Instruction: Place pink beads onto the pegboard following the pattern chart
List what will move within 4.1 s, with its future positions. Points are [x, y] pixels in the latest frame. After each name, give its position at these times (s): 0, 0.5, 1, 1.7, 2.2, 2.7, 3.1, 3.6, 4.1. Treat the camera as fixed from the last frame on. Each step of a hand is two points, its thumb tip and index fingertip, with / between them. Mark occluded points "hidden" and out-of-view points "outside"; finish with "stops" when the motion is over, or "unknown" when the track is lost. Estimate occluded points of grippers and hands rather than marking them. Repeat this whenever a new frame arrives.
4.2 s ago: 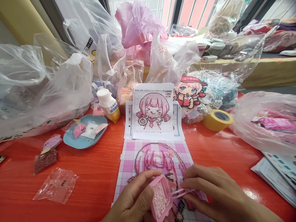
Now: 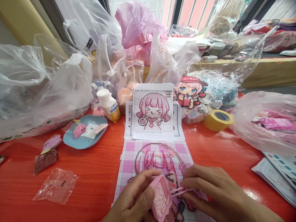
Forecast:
pink bead tray: [160, 197] [160, 197] [148, 194] [146, 198] [146, 198] [152, 193] [156, 195] [159, 196] [160, 197]
pink tweezers: [181, 191] [182, 192] [184, 184] [183, 185] [183, 185] [183, 185] [183, 185] [181, 193] [181, 193]
left hand: [153, 184]/[160, 175] [154, 185]/[160, 176] [139, 170]/[154, 176] [140, 171]/[157, 184] [140, 169]/[155, 182] [143, 171]/[156, 174] [150, 179]/[157, 174] [152, 183]/[160, 175] [153, 185]/[162, 175]
right hand: [188, 192]/[182, 188] [189, 193]/[182, 188] [189, 184]/[186, 182] [187, 186]/[186, 185] [186, 186]/[185, 185] [186, 185]/[185, 185] [187, 185]/[184, 184] [190, 192]/[183, 188] [190, 192]/[182, 189]

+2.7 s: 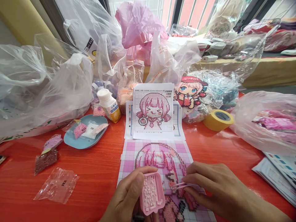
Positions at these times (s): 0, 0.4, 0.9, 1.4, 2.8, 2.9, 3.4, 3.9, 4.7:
pink bead tray: [152, 193] [157, 194] [159, 195] [160, 197] [157, 193] [157, 193] [157, 194] [158, 195] [160, 197]
pink tweezers: [183, 185] [183, 184] [181, 192] [181, 192] [183, 186] [183, 186] [182, 186] [184, 189] [181, 191]
left hand: [143, 171]/[156, 174] [150, 179]/[157, 174] [153, 182]/[161, 175] [153, 184]/[162, 175] [147, 177]/[156, 173] [147, 177]/[156, 173] [148, 178]/[156, 173] [153, 180]/[160, 174] [153, 184]/[160, 175]
right hand: [187, 185]/[185, 184] [188, 185]/[185, 183] [191, 191]/[184, 188] [190, 192]/[183, 188] [187, 185]/[185, 185] [187, 185]/[185, 185] [187, 185]/[186, 185] [189, 188]/[185, 185] [191, 192]/[183, 188]

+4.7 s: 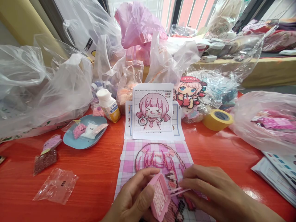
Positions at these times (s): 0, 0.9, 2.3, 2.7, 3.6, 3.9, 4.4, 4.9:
pink bead tray: [159, 197] [159, 197] [151, 193] [151, 193] [156, 194] [158, 195] stops
pink tweezers: [180, 191] [180, 191] [182, 187] [182, 187] [184, 185] [182, 189] stops
left hand: [153, 184]/[159, 175] [153, 184]/[160, 174] [139, 171]/[155, 173] [140, 170]/[155, 174] [149, 178]/[156, 173] [153, 181]/[159, 173] [154, 183]/[160, 174] [154, 184]/[160, 175]
right hand: [190, 191]/[182, 188] [190, 190]/[182, 188] [188, 186]/[186, 187] [187, 188]/[186, 188] [190, 186]/[187, 183] [191, 189]/[185, 185] [190, 190]/[181, 185] [188, 189]/[181, 185]

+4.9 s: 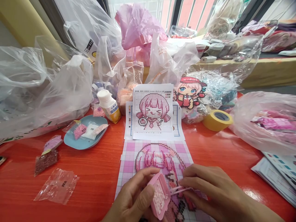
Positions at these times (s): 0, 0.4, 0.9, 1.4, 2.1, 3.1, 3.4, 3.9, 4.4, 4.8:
pink bead tray: [159, 196] [159, 196] [154, 194] [149, 198] [149, 199] [149, 199] [149, 200] [154, 194] [157, 193] [158, 195]
pink tweezers: [180, 189] [180, 188] [185, 182] [183, 182] [182, 187] [182, 188] [182, 188] [182, 187] [185, 184] [184, 186]
left hand: [154, 184]/[161, 175] [153, 182]/[160, 175] [143, 173]/[157, 174] [139, 171]/[155, 180] [141, 170]/[154, 184] [140, 171]/[155, 183] [141, 171]/[155, 182] [146, 174]/[156, 173] [149, 177]/[156, 172] [150, 179]/[158, 174]
right hand: [189, 189]/[181, 185] [191, 188]/[183, 186] [192, 183]/[187, 180] [189, 183]/[185, 182] [187, 188]/[184, 188] [185, 187]/[183, 187] [186, 187]/[183, 186] [188, 186]/[183, 185] [190, 185]/[187, 183] [190, 186]/[186, 185]

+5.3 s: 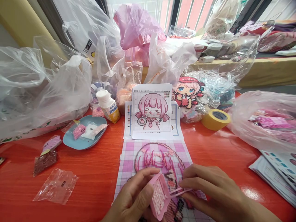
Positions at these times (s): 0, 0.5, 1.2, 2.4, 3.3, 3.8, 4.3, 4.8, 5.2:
pink bead tray: [159, 196] [159, 197] [151, 192] [148, 199] [157, 195] [159, 197] [159, 197] [153, 195] [149, 194]
pink tweezers: [180, 191] [180, 190] [183, 184] [181, 186] [181, 189] [180, 191] [180, 191] [182, 181] [181, 183]
left hand: [153, 182]/[160, 174] [152, 183]/[160, 175] [141, 171]/[155, 173] [143, 172]/[156, 182] [151, 179]/[158, 174] [152, 182]/[159, 175] [152, 181]/[158, 174] [145, 175]/[154, 173] [138, 169]/[154, 176]
right hand: [187, 192]/[181, 188] [185, 190]/[180, 187] [188, 184]/[186, 182] [185, 185]/[182, 185] [188, 188]/[183, 185] [187, 189]/[181, 186] [188, 190]/[182, 186] [186, 181]/[184, 180] [184, 183]/[182, 183]

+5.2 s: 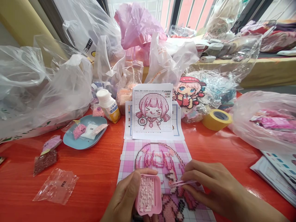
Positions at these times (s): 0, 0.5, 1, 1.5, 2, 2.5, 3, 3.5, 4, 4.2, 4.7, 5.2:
pink bead tray: [149, 195] [149, 195] [152, 194] [159, 196] [160, 197] [161, 198] [161, 198] [152, 194] [147, 199] [148, 199] [151, 194] [156, 194]
pink tweezers: [182, 183] [182, 184] [181, 184] [181, 188] [181, 192] [179, 195] [179, 195] [185, 181] [182, 182] stops
left hand: [139, 169]/[154, 177] [139, 170]/[154, 177] [143, 172]/[156, 174] [152, 182]/[159, 174] [153, 184]/[158, 175] [152, 184]/[160, 177] [153, 184]/[159, 177] [141, 171]/[155, 173] [138, 168]/[159, 186] [139, 169]/[159, 185] [141, 172]/[156, 174] [147, 176]/[155, 173]
right hand: [185, 183]/[183, 183] [185, 184]/[183, 184] [186, 184]/[183, 183] [189, 186]/[184, 185] [188, 192]/[182, 187] [187, 195]/[181, 191] [188, 195]/[182, 191] [188, 182]/[186, 180] [186, 183]/[183, 183] stops

